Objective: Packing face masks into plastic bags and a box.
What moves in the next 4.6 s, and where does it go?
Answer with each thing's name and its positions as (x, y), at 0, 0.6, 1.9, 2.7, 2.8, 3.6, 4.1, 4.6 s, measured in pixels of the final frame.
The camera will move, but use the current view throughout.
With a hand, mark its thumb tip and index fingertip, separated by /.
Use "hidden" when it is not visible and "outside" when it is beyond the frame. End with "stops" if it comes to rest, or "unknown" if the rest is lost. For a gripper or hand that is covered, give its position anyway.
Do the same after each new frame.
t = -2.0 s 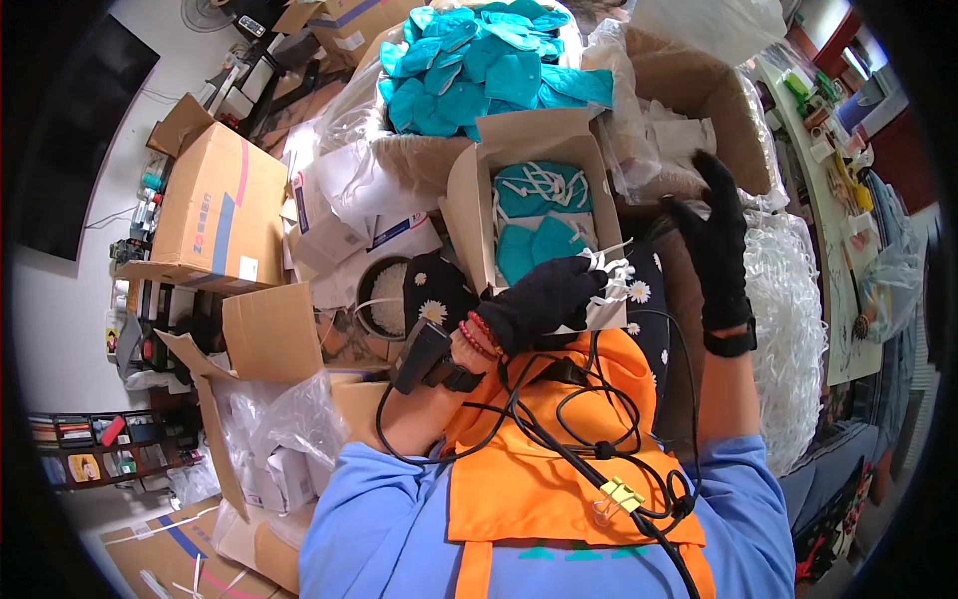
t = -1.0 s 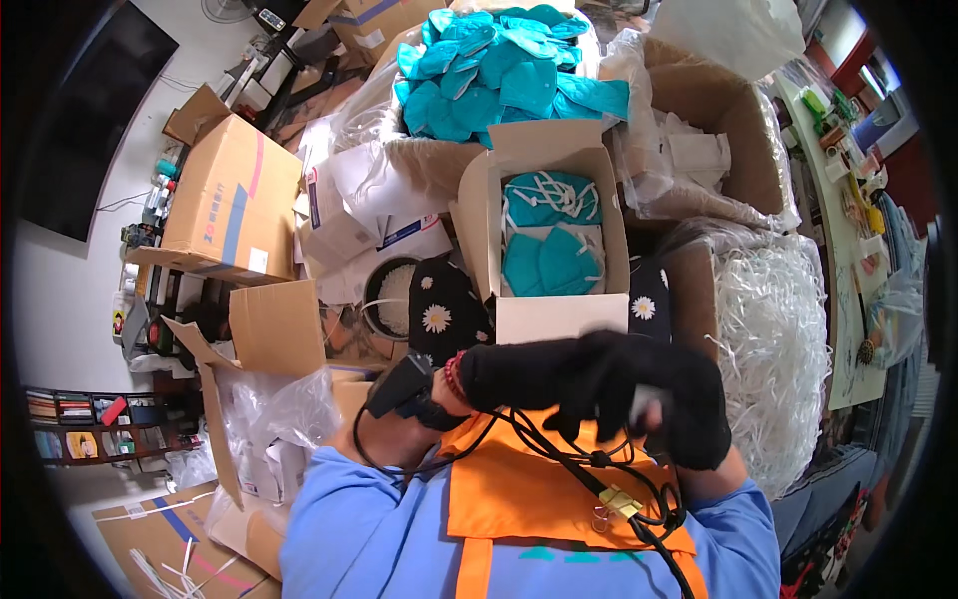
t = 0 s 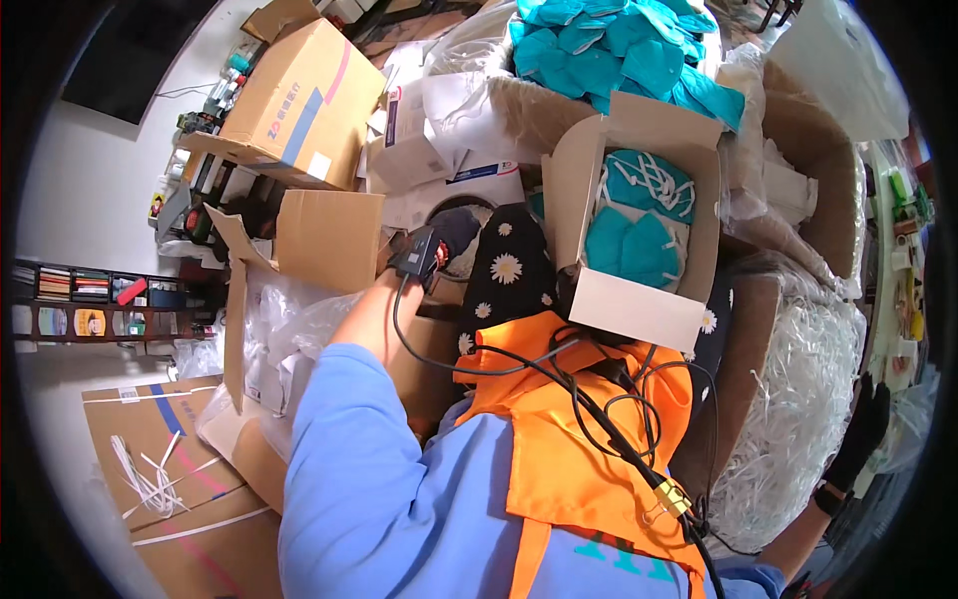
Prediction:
stack of teal face masks: (633, 247) (633, 247) (677, 238) (692, 207) (689, 210) (650, 181) (660, 205) (673, 340)
left hand: (466, 235)/(470, 226) (506, 176)/(494, 175) (649, 220)/(646, 201) (630, 176)/(652, 188) (652, 214)/(669, 218) (638, 175)/(646, 187) (655, 230)/(661, 220) (655, 357)/(669, 329)
right hand: (865, 396)/(875, 382) (881, 406)/(892, 382) (696, 266)/(695, 247) (723, 220)/(716, 203) (714, 221)/(711, 204) (684, 259)/(686, 220) (688, 261)/(676, 285) (828, 244)/(833, 240)

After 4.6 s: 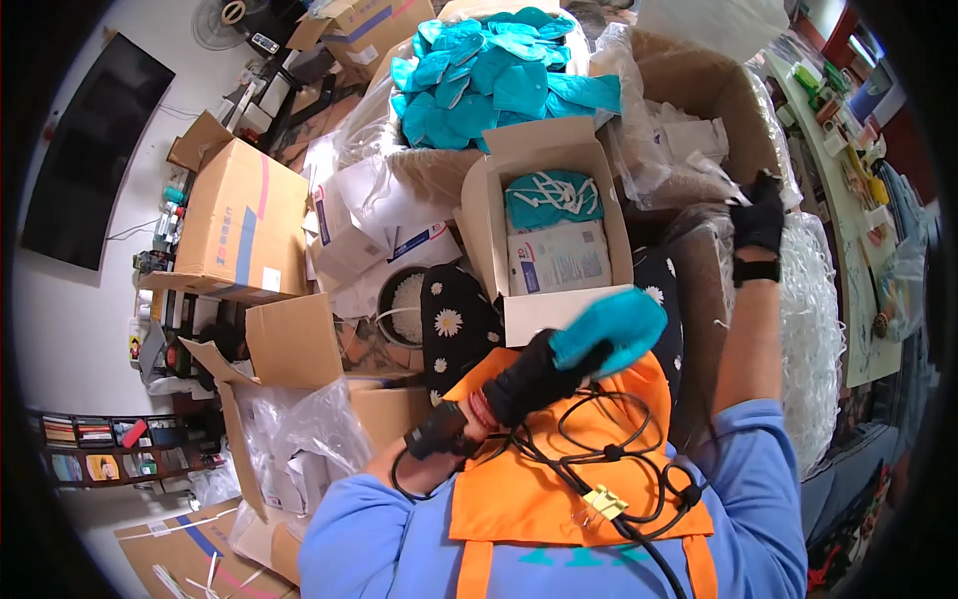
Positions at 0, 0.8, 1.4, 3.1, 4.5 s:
stack of teal face masks: (611, 329) (573, 237) (572, 257) hidden hidden
bunch of white elastic straps: (721, 178) (626, 211) (616, 277) (639, 247) (629, 235)
left hand: (598, 350)/(603, 321) (579, 263)/(587, 243) (590, 288)/(591, 273) (629, 297)/(640, 280) (634, 289)/(645, 286)
right hand: (738, 176)/(743, 170) (610, 223)/(603, 225) (641, 241)/(628, 222) (675, 167)/(647, 177) (656, 176)/(638, 164)

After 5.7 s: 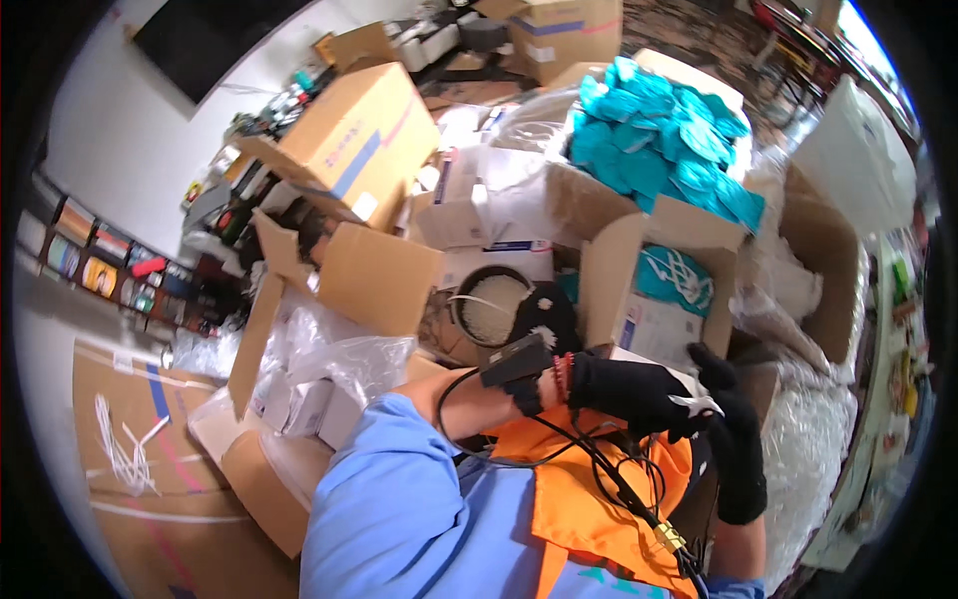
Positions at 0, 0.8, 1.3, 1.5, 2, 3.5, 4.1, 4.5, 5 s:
stack of teal face masks: (672, 279) (672, 279) (672, 279) (672, 279) (682, 280) (712, 338) (728, 339) (756, 332) (716, 324)
left hand: (679, 431)/(677, 432) (532, 392)/(533, 389) (490, 296)/(490, 279) (506, 297)/(503, 275) (678, 309)/(683, 282) (676, 315)/(682, 304) (689, 314)/(690, 301) (672, 297)/(669, 281) (690, 288)/(697, 290)
right hand: (703, 411)/(692, 403) (779, 503)/(781, 474) (843, 458)/(855, 448) (851, 470)/(860, 477) (752, 373)/(755, 355) (742, 354)/(748, 334) (760, 355)/(760, 336) (784, 352)/(781, 328) (762, 338)/(744, 330)

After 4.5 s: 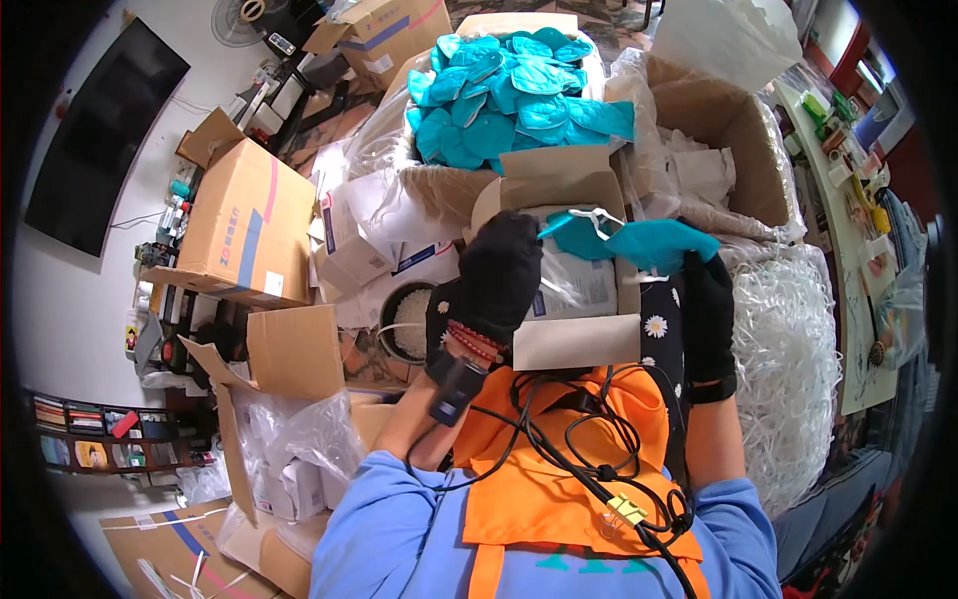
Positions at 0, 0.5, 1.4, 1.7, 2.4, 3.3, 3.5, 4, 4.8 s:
stack of teal face masks: (656, 244) (608, 255) (599, 258) (580, 241) (579, 251) (566, 219) (562, 223) (599, 294) (592, 246)
left hand: (550, 250)/(540, 237) (560, 234)/(575, 231) (605, 277)/(610, 265) (575, 253)/(579, 253) (578, 290)/(588, 267) (563, 251)/(568, 249) (558, 260)/(566, 252) (600, 324)/(603, 304) (606, 284)/(611, 306)
right hand: (696, 252)/(684, 227) (661, 249)/(643, 247) (648, 254)/(636, 255) (619, 272)/(631, 238) (618, 308)/(616, 314) (627, 253)/(618, 233) (586, 298)/(577, 289) (694, 216)/(687, 208) (639, 260)/(623, 246)

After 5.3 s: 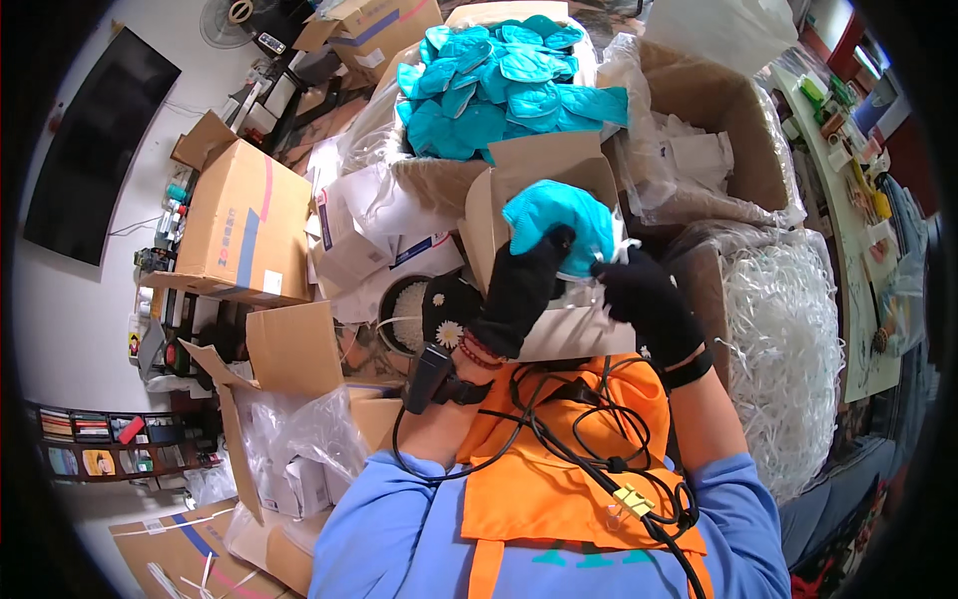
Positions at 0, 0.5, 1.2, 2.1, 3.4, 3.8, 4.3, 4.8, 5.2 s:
stack of teal face masks: (558, 225) (555, 239) (528, 269) (542, 248) (553, 239) (556, 292) (499, 124) hidden hidden
bunch of white elastic straps: (626, 250) (613, 257) (633, 224) (615, 272) (581, 296) (691, 254) (633, 306) (621, 245) (638, 245)
left hand: (570, 250)/(568, 238) (575, 274)/(584, 253) (565, 295)/(569, 271) (536, 259)/(529, 216) (550, 275)/(552, 260) (550, 310)/(549, 290) (496, 128)/(508, 142) (594, 246)/(612, 231) (599, 296)/(604, 300)
right hand: (602, 266)/(600, 264) (599, 262)/(589, 278) (623, 243)/(602, 225) (591, 272)/(580, 288) (562, 317)/(565, 326) (706, 240)/(697, 235) (620, 318)/(626, 295) (622, 226)/(609, 223) (637, 224)/(624, 230)

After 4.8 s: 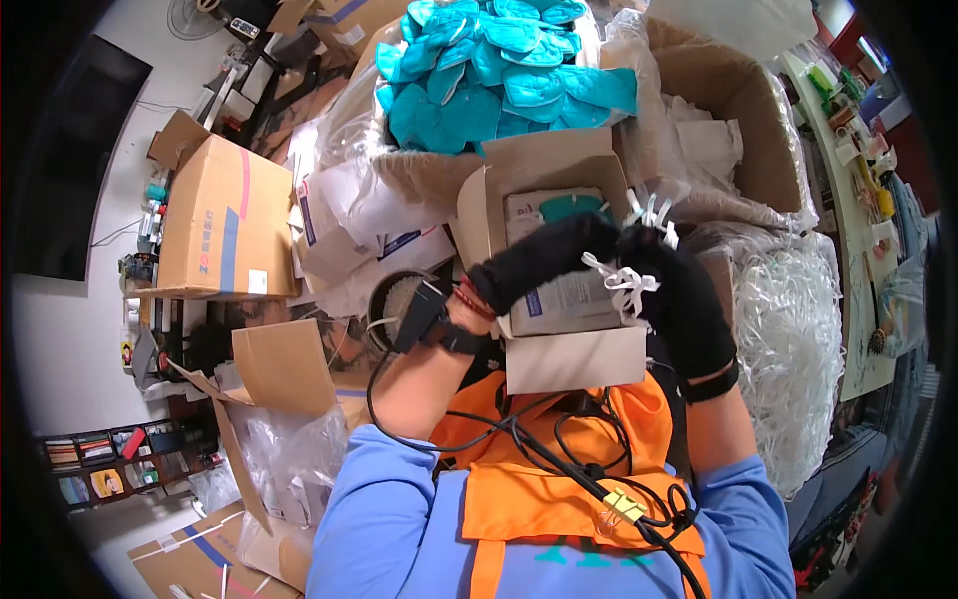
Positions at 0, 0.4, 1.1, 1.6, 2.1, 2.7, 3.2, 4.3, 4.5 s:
bunch of white elastic straps: (635, 267) (654, 270) (662, 304) (655, 304) (664, 305) (705, 297) (669, 325) (662, 329) (653, 293)
left hand: (602, 261)/(623, 245) (608, 322)/(612, 323) (629, 321)/(640, 304) (636, 336)/(631, 347) (628, 379)/(622, 371) (590, 327)/(603, 284) (654, 335)/(658, 340) (637, 374)/(637, 361) (591, 313)/(600, 318)
right hand: (640, 252)/(624, 245) (658, 252)/(641, 253) (696, 252)/(674, 248) (690, 246)/(664, 249) (696, 250)/(678, 244) (734, 254)/(713, 242) (698, 256)/(679, 258) (660, 263)/(655, 257) (736, 249)/(724, 240)

